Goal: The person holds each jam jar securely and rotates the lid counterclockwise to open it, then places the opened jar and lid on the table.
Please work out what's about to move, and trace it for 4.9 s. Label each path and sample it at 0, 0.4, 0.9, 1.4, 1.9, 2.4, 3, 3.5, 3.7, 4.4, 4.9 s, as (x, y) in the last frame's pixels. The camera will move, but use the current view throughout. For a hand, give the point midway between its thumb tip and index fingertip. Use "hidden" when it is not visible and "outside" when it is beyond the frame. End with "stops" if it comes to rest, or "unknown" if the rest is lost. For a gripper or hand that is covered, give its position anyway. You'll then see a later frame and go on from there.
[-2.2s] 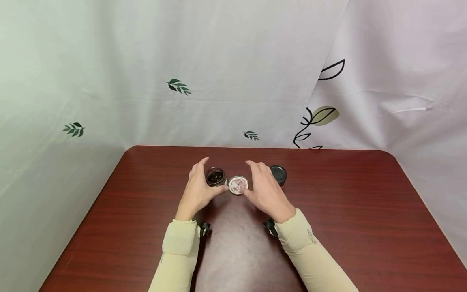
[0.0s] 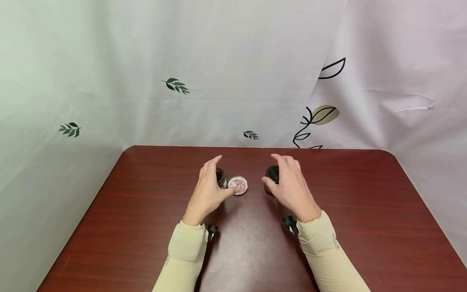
left hand: (225, 172) (226, 172) (238, 172) (246, 173) (255, 176) (262, 179) (268, 182) (271, 183) stops

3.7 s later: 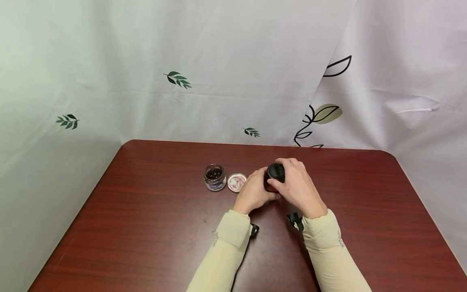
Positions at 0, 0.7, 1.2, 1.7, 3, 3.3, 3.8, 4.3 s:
left hand: (272, 182) (272, 181) (272, 181) (272, 182) (271, 178) (269, 177) (265, 177) (262, 175)
right hand: (272, 171) (271, 171) (273, 171) (272, 171) (270, 167) (266, 166) (264, 165) (262, 165)

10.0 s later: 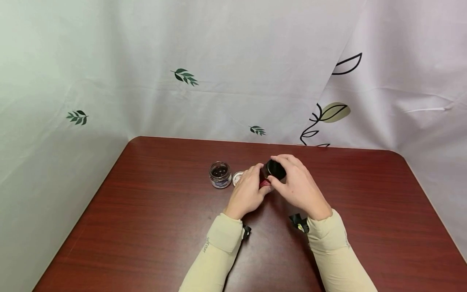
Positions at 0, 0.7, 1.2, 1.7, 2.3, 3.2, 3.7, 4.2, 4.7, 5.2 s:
black jar lid with white lining: (277, 170) (277, 170) (278, 170) (278, 169) (279, 169) (280, 168) (281, 167) (284, 167) (288, 169) (290, 172)
right hand: (268, 168) (269, 168) (270, 169) (271, 169) (272, 169) (274, 167) (276, 166) (279, 165) (283, 168) (285, 171)

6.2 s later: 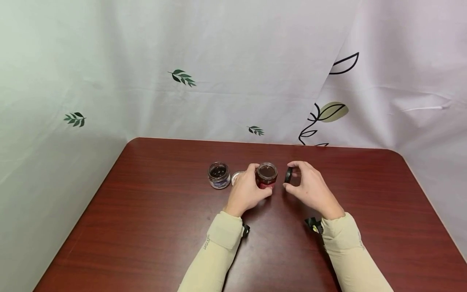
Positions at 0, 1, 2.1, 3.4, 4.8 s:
black jar lid with white lining: (288, 176) (289, 181) (286, 182) stops
right hand: (286, 176) (286, 179) (284, 183) (287, 184) (286, 186)

